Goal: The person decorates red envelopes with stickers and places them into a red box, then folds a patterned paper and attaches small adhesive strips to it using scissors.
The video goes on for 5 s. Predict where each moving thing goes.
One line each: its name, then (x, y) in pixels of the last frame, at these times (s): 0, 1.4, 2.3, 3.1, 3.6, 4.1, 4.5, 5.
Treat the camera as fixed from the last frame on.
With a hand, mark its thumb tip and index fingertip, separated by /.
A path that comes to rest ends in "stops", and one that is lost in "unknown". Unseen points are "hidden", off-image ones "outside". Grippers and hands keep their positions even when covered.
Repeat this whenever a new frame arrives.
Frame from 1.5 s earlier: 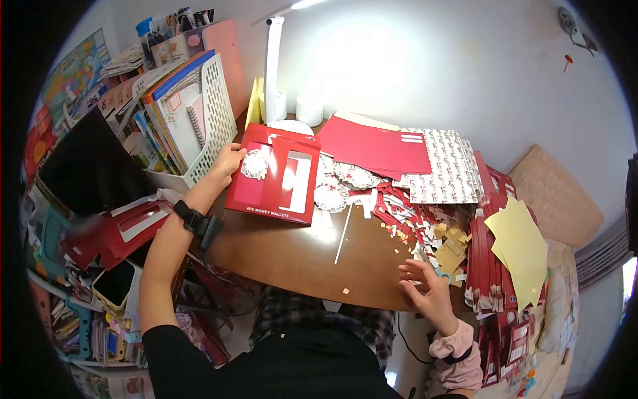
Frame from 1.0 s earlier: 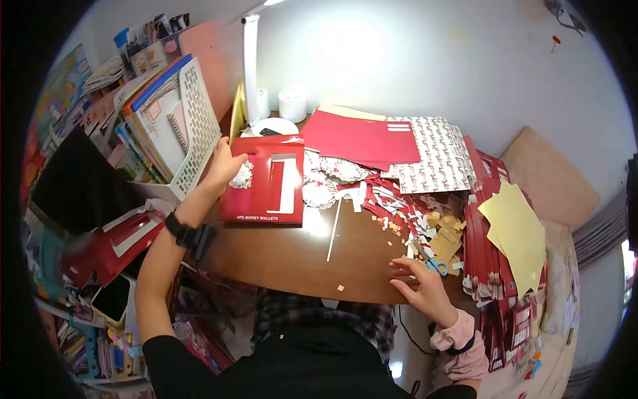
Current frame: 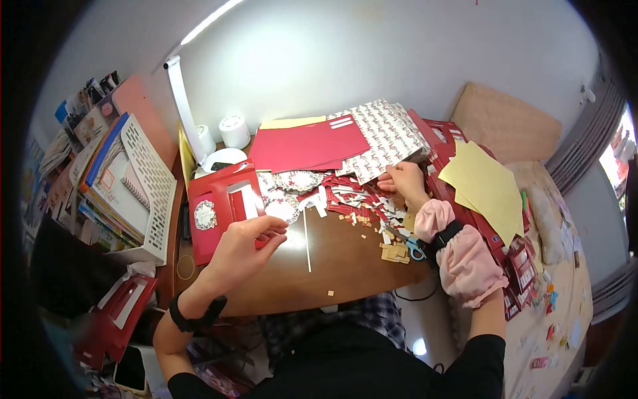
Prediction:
bow-patterned paper card: (384, 145) (326, 226) (340, 260) (330, 258) (326, 259) (328, 258) stops
left hand: (278, 239)/(280, 225) (254, 231)/(263, 221) (301, 279)/(310, 261) (303, 284)/(303, 266) (300, 288)/(298, 262) (297, 289)/(298, 258) (299, 290)/(298, 261) (305, 295)/(305, 261)
right hand: (385, 164)/(382, 175) (415, 231)/(401, 219) (350, 279)/(348, 238) (330, 285)/(332, 246) (326, 287)/(333, 251) (328, 282)/(334, 245) (324, 281)/(330, 240) (325, 288)/(327, 249)

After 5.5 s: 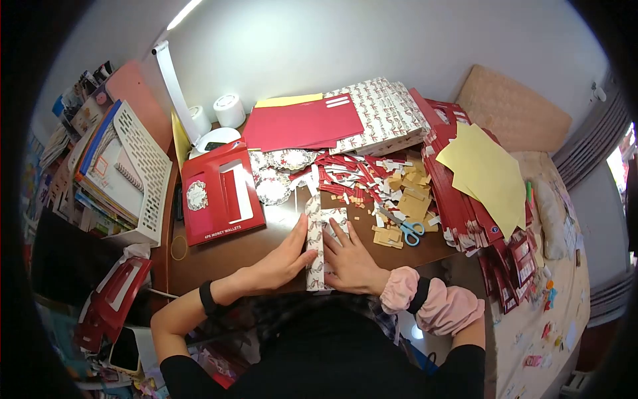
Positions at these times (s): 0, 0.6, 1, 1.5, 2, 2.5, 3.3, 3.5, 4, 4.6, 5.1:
bow-patterned paper card: (323, 245) (332, 248) (328, 248) (327, 249) (328, 247) (326, 244) (327, 237) (330, 233) (335, 231) stops
tan adhesive pad sheet: (388, 237) (388, 237) (388, 237) (388, 237) (388, 237) (388, 237) (381, 236) (380, 236) (381, 234) (377, 235) (368, 238)
left hand: (314, 252)/(303, 217) (336, 261)/(317, 224) (325, 273)/(314, 236) (325, 285)/(313, 244) (328, 292)/(318, 245) (319, 291)/(313, 244) (324, 287)/(328, 249) (329, 278)/(337, 244) (343, 254)/(353, 237) (352, 239)/(359, 209) (361, 249)/(365, 218)
right hand: (316, 275)/(314, 237) (354, 242)/(347, 205) (321, 264)/(326, 227) (318, 261)/(319, 225) (321, 262)/(326, 227) (398, 233)/(394, 225) (390, 247)/(390, 230) (389, 245)/(390, 229) (391, 241)/(391, 227) (390, 242)/(394, 223) (379, 248)/(386, 230)

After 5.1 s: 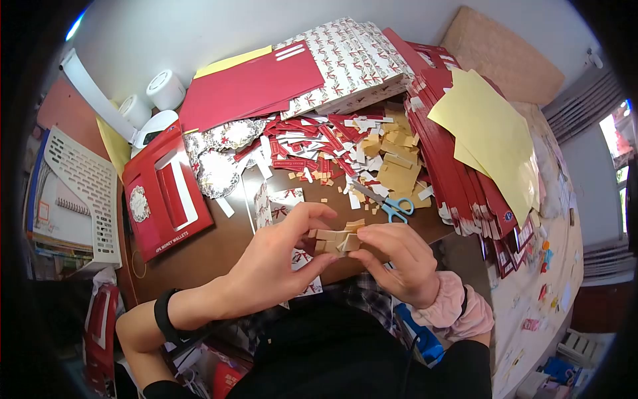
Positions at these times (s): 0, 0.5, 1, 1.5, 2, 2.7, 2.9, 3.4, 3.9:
tan adhesive pad sheet: (337, 240) (334, 241) (331, 241) (333, 242) (341, 244) (349, 251) (350, 255) (359, 237) (379, 170)
left hand: (328, 261)/(329, 216) (335, 258)/(328, 216) (332, 258)/(324, 213) (331, 258)/(325, 215) (329, 260)/(326, 211) (323, 259)/(322, 246) (323, 261)/(321, 252) (295, 262)/(291, 257) (290, 262)/(295, 252)
right hand: (354, 252)/(361, 233) (348, 267)/(356, 246) (350, 263)/(353, 244) (351, 264)/(355, 250) (346, 263)/(357, 212) (348, 263)/(346, 247) (343, 266)/(342, 252) (365, 233)/(367, 230) (378, 172)/(383, 154)

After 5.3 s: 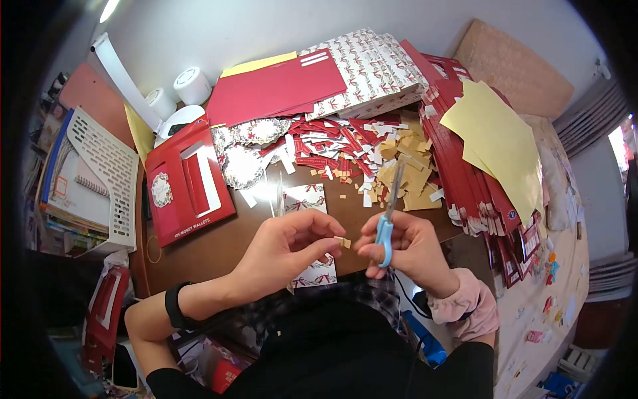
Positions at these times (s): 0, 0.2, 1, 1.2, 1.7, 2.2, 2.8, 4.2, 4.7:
blue-handled scissors: (385, 227) (374, 230) (411, 189) (409, 184) (364, 273) (358, 277) stops
left hand: (333, 245)/(337, 236) (333, 250)/(335, 241) (325, 241)/(329, 240) (327, 238)/(329, 238) (328, 240)/(329, 242) (337, 251)/(338, 250) stops
right hand: (361, 251)/(361, 234) (350, 251)/(352, 233) (394, 198)/(398, 189) (390, 192)/(398, 189) (343, 311)/(352, 281) (337, 319)/(349, 282) (338, 320)/(356, 290) (337, 315)/(368, 294) (334, 312)/(368, 293)

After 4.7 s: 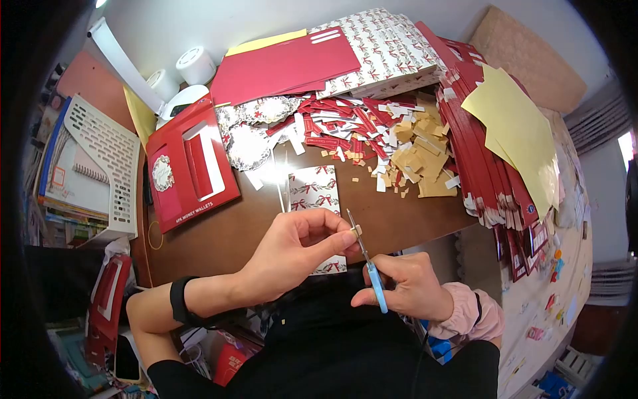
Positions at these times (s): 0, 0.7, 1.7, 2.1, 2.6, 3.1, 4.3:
blue-handled scissors: (371, 266) (409, 199) (409, 193) stops
small tan adhesive piece: (356, 230) (347, 235) (358, 235) (363, 235) (360, 239) (361, 247) (356, 246)
left hand: (349, 238)/(351, 241) (338, 236)/(344, 241) (322, 231)/(323, 228) (341, 243)/(345, 236) (352, 246)/(351, 244) (348, 256)/(348, 253) (237, 127)/(244, 119)
right hand: (344, 306)/(381, 285) (412, 213)/(419, 197) (372, 224)/(359, 212) (372, 239)/(364, 227) (376, 250)/(362, 232) (365, 249)/(358, 241) (361, 250)/(355, 243)

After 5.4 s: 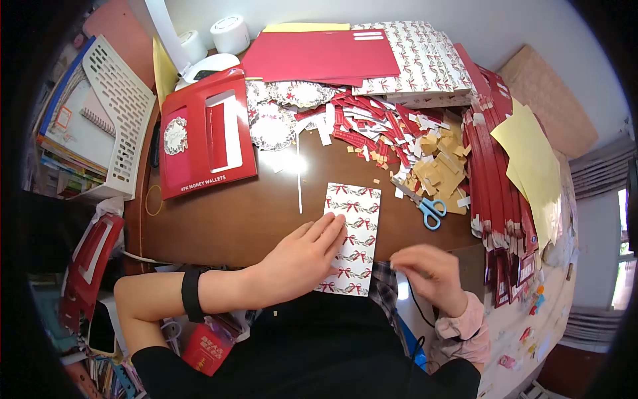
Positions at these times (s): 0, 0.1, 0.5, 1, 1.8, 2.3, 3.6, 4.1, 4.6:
bow-patterned paper card: (348, 238) (354, 244) (363, 252) (363, 250) (363, 248) (362, 248) (359, 253) (351, 245) (351, 246)
small tan adhesive piece: (393, 264) (397, 248) (369, 227) (364, 223) (362, 221) hidden hidden hidden hidden
left hand: (330, 271)/(340, 230) (335, 280)/(345, 237) (336, 281)/(348, 246) (332, 275)/(346, 246) (332, 274)/(347, 246) (330, 272)/(347, 242) (324, 272)/(343, 244) (318, 272)/(339, 241) (315, 273)/(339, 240)
right hand: (396, 271)/(394, 264) (398, 256)/(397, 248) (379, 240)/(373, 224) (373, 240)/(369, 219) (372, 241)/(367, 217) (368, 242)/(364, 221) (414, 178)/(414, 173) (372, 159)/(374, 156) (352, 142)/(356, 136)

